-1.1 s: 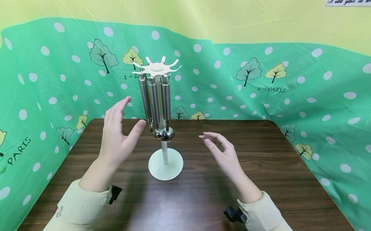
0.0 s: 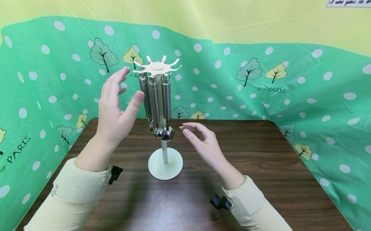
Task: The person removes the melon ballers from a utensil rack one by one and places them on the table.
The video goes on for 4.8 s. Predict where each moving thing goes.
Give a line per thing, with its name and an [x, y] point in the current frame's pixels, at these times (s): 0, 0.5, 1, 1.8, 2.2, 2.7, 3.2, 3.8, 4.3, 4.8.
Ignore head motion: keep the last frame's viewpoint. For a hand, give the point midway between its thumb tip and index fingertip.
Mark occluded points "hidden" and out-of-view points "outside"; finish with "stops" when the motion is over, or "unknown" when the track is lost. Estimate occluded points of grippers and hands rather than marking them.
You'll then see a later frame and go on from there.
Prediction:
large steel melon baller: [167, 109] [167, 109] [167, 109] [167, 110] [167, 110] [172, 108] [178, 109] [190, 116] [199, 124] [203, 129]
left hand: [140, 79] [142, 64] [141, 57] [142, 58] [144, 63] [144, 63] [144, 64] [145, 66] [146, 67] [148, 68]
right hand: [188, 129] [179, 123] [173, 121] [170, 125] [171, 126] [175, 125] [182, 127] [194, 130] [202, 136] [206, 141]

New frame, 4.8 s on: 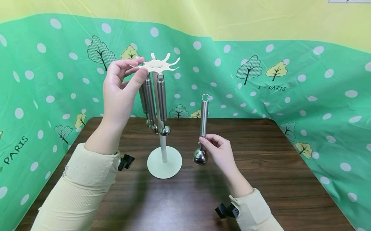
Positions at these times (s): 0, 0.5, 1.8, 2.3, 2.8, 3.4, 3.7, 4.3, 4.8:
large steel melon baller: [203, 128] [208, 135] [213, 150] [213, 154] [213, 157] [207, 158] [204, 159] [202, 161] [202, 163]
right hand: [206, 140] [211, 146] [218, 156] [219, 159] [219, 162] [213, 164] [209, 165] [208, 167] [207, 167]

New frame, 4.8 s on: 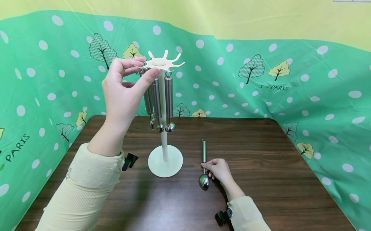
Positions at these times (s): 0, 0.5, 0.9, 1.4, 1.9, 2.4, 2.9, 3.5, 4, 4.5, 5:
left hand: [154, 67] [154, 67] [153, 67] [144, 58] [139, 52] [138, 50] [142, 53] [142, 54] [144, 57] stops
right hand: [208, 167] [210, 167] [210, 166] [215, 158] [212, 143] [206, 132] [199, 122] [184, 113] [175, 110] [173, 112] [178, 111]

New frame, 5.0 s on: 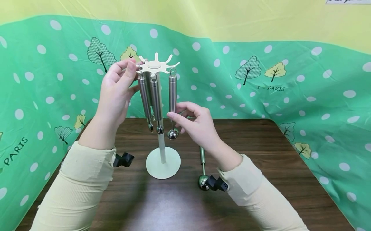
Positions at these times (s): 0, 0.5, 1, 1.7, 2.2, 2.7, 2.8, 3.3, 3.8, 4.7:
medium steel melon baller: [173, 105] [180, 108] [192, 115] [200, 121] [205, 128] [211, 132] [212, 133] [214, 139] [218, 143] [217, 152]
left hand: [139, 61] [139, 61] [141, 60] [140, 62] [140, 63] [140, 64] [140, 64] [142, 66] [143, 66] [145, 67]
right hand: [175, 113] [182, 117] [194, 122] [203, 127] [209, 132] [214, 136] [215, 138] [219, 143] [222, 146] [222, 154]

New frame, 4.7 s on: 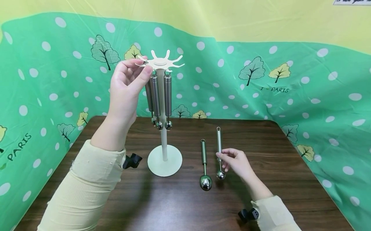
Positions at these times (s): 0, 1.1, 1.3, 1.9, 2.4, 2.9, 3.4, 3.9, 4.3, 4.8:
medium steel melon baller: [220, 152] [219, 162] [219, 163] [217, 164] stops
right hand: [224, 155] [224, 163] [223, 164] [222, 165] [221, 165] [222, 164] [222, 164] [223, 161] [225, 155] [219, 145]

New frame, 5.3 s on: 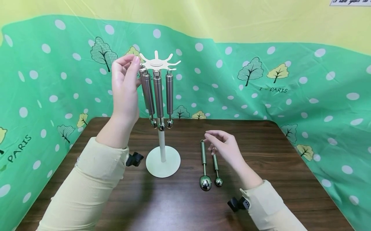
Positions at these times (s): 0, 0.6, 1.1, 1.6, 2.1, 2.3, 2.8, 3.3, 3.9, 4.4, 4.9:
small oval steel melon baller: [170, 99] [170, 99] [170, 99] [170, 99] [169, 99] [169, 99] [175, 98] [191, 101] [207, 108] [215, 120] [222, 128]
left hand: [141, 57] [146, 57] [144, 57] [143, 58] [144, 56] [145, 56] [144, 56] [142, 57] [144, 60] [146, 61] [148, 61]
right hand: [212, 135] [200, 122] [187, 110] [180, 104] [174, 104] [173, 105] [179, 105] [195, 109] [211, 113] [220, 124] [227, 132]

